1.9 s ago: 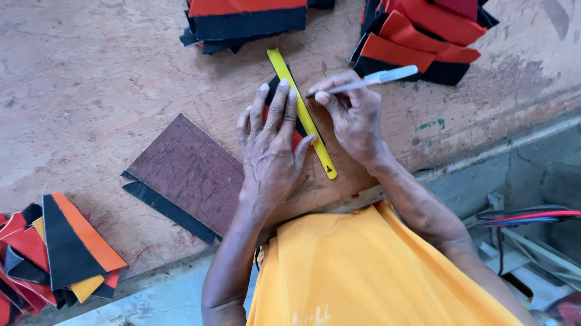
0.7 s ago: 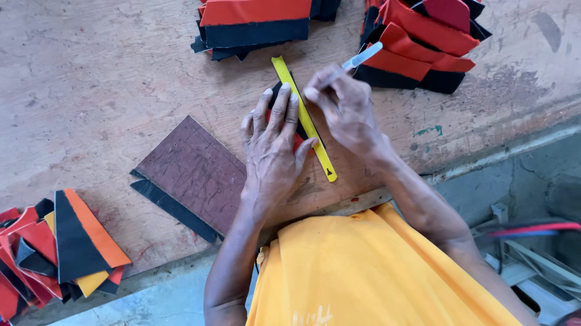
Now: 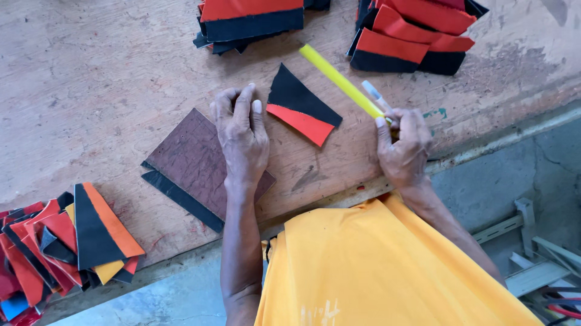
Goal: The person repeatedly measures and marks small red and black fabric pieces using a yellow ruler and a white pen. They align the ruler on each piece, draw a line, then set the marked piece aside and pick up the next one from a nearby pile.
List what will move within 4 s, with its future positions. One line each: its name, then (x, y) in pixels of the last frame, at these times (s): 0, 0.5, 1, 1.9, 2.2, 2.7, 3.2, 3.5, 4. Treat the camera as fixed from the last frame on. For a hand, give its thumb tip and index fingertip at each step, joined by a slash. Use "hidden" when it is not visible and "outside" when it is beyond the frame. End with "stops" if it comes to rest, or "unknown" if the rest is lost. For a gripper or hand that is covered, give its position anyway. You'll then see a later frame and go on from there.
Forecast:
yellow ruler: (350, 89) (361, 85) (366, 98) (376, 125) (376, 121) (373, 118) (376, 96) (382, 86) (381, 76)
white pen: (380, 101) (386, 106) (379, 130) (381, 149) (383, 148) (372, 149) (395, 130) (402, 126) (399, 126)
wide black and red fabric piece: (301, 108) (301, 108) (311, 125) (399, 57) stops
narrow red and black fabric strip: (252, 17) (252, 17) (252, 17) (252, 17) (252, 17) (252, 17) (252, 17) (264, 2) (270, 26)
left hand: (257, 102)/(252, 86) (265, 96)/(263, 85) (307, 120)/(294, 101) (372, 65)/(366, 33) (346, 94)/(339, 72) (347, 90)/(333, 76) (296, 29)/outside (288, 35)/outside (281, 47)/(267, 14)
right hand: (375, 118)/(387, 115) (385, 119)/(395, 103) (389, 134)/(396, 116) (386, 153)/(395, 135) (384, 151)/(397, 129) (379, 146)/(393, 125) (390, 142)/(401, 128) (391, 137)/(399, 124) (388, 133)/(395, 123)

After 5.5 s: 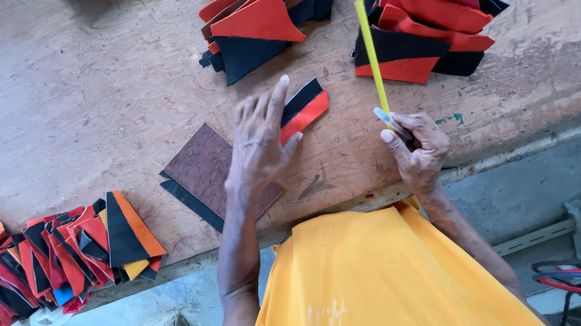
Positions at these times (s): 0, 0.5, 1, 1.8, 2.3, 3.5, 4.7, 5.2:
yellow ruler: (375, 68) (332, 121) (331, 121) (332, 120) (330, 119) (321, 121) stops
white pen: (393, 125) (336, 154) (335, 156) (334, 160) (337, 160) (374, 92) (372, 98) (364, 88)
left hand: (295, 135)/(280, 76) (313, 124)/(297, 92) (324, 128)/(315, 95) (321, 127)/(317, 97) (320, 124)/(316, 96) (324, 122)/(307, 93) stops
right hand: (381, 132)/(392, 115) (351, 161)/(357, 134) (343, 164)/(348, 134) (344, 166)/(348, 134) (351, 165)/(351, 141) (336, 105)/(338, 101) (332, 106)/(336, 102) (329, 101)/(332, 98)

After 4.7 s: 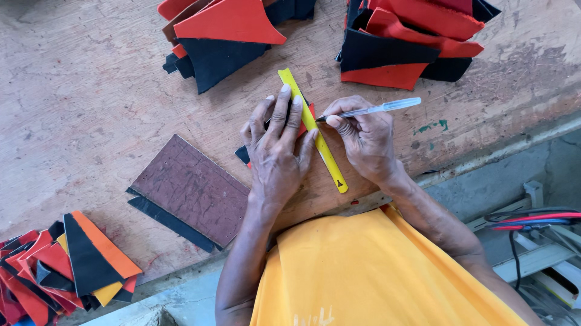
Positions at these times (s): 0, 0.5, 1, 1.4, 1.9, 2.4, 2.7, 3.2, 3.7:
yellow ruler: (314, 130) (314, 129) (313, 130) (311, 130) (316, 128) (312, 136) (322, 132) (342, 92) (361, 90)
white pen: (369, 110) (361, 99) (357, 94) (345, 87) (319, 164) (327, 160) (334, 146) (365, 123) (382, 105)
narrow red and black fabric strip: (278, 130) (277, 129) (276, 131) (274, 130) (284, 129) (284, 129) (284, 129) (291, 135) (275, 133)
left hand: (315, 133)/(296, 101) (315, 132)/(297, 100) (314, 132)/(295, 99) (311, 132)/(294, 98) (262, 119)/(253, 100) (267, 113)/(262, 92) (255, 122)/(261, 99) (272, 161)/(247, 145) (229, 108)/(233, 73)
right hand: (326, 117)/(331, 112) (322, 111)/(326, 108) (314, 96)/(319, 93) (312, 89)/(313, 87) (330, 168)/(337, 148) (338, 168)/(340, 153) (339, 165)/(344, 147) (350, 143)/(361, 122) (358, 131)/(374, 122)

